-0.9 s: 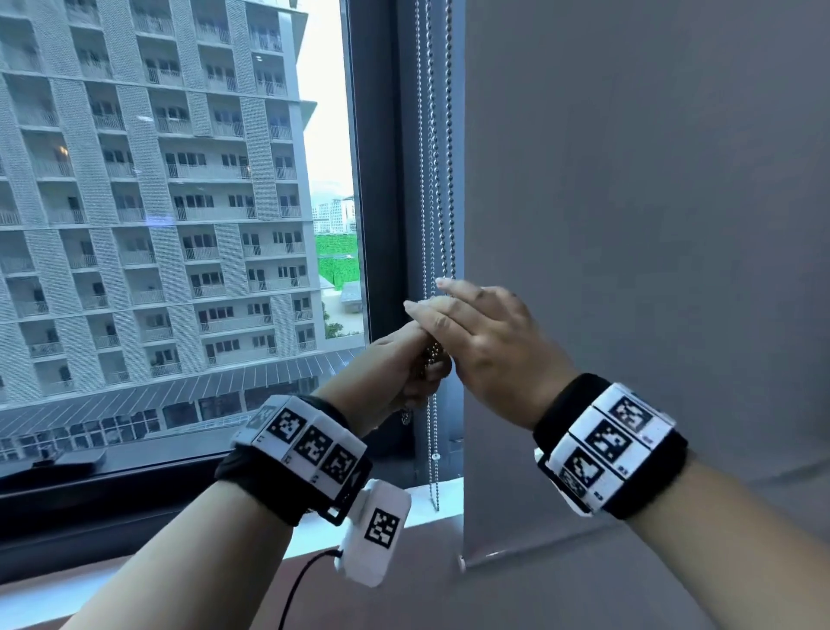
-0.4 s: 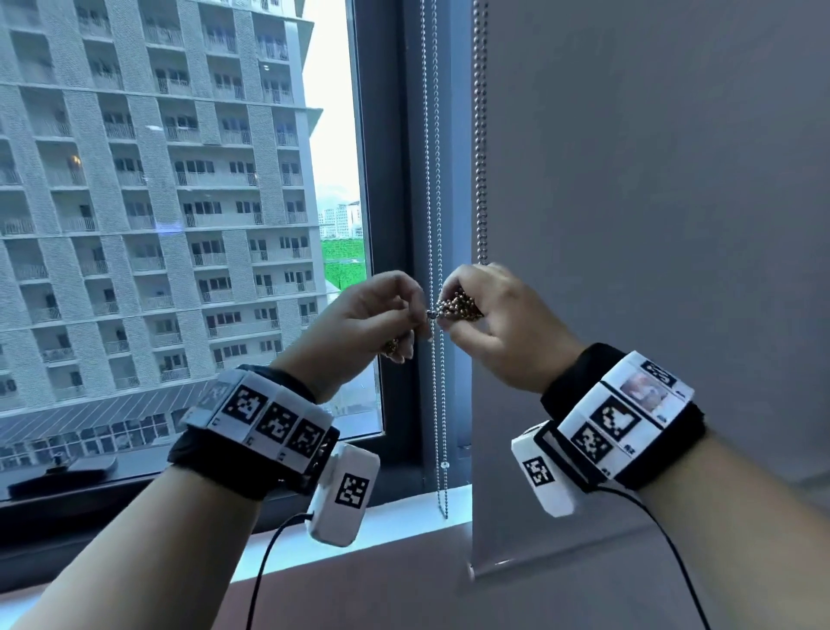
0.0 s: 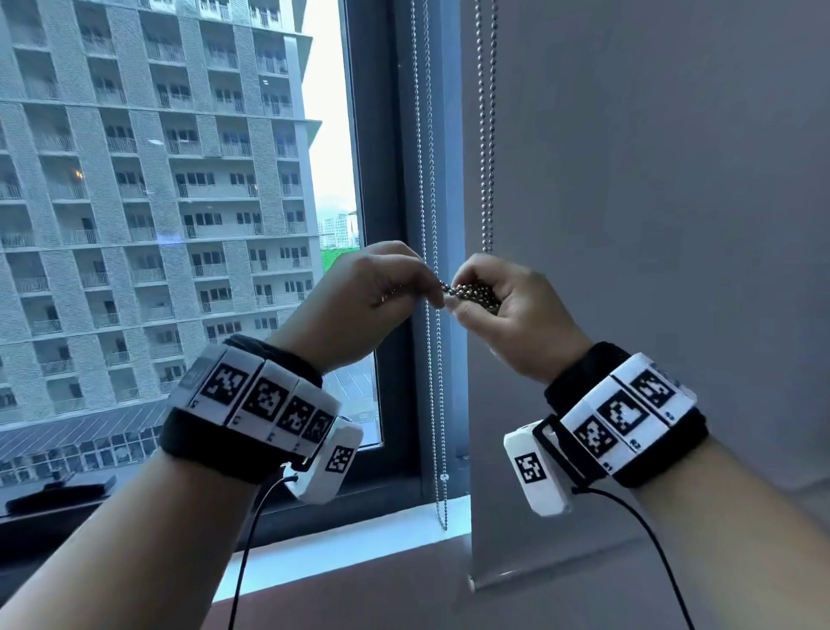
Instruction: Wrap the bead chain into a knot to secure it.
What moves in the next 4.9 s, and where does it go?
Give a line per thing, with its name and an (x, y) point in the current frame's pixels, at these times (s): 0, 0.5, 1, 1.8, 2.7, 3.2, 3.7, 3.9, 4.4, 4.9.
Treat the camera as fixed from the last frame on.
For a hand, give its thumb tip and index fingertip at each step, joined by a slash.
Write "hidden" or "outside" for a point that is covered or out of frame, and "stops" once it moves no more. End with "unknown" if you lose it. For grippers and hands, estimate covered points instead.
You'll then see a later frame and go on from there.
metal bead chain with bunched end: (475, 295) (487, 277) (474, 260) (453, 277) (457, 273) (446, 338) (455, 347) (453, 349) (452, 327) (459, 343)
left hand: (416, 290)/(445, 298) (436, 275)/(462, 276) (440, 262)/(454, 252) (444, 257)/(457, 277) (451, 258)/(459, 293) (453, 281)/(465, 286) (452, 309)/(464, 336) (450, 315)/(465, 339) (459, 316)/(472, 326) (425, 292)/(469, 293)
right hand: (446, 300)/(454, 305) (446, 280)/(464, 280) (479, 248)/(474, 251) (474, 277)/(495, 267) (461, 265)/(454, 282) (459, 350)/(458, 381) (457, 361)/(440, 360) (454, 361)/(438, 352) (468, 343)/(450, 354) (449, 288)/(458, 269)

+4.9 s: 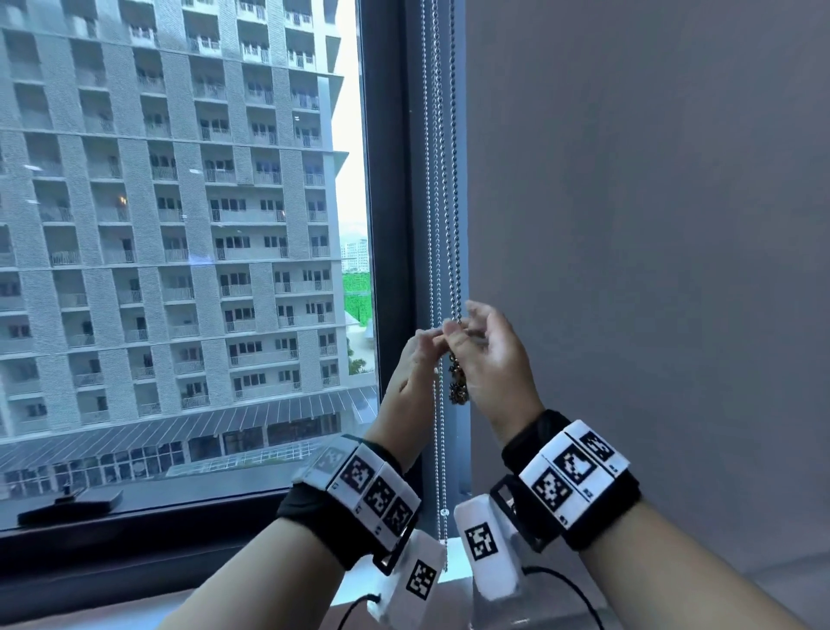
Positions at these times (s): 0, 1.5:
metal bead chain with bunched end: (458, 377) (480, 370)
left hand: (423, 326)/(469, 327) (360, 387)/(369, 392)
right hand: (448, 322)/(459, 302) (457, 366)/(474, 355)

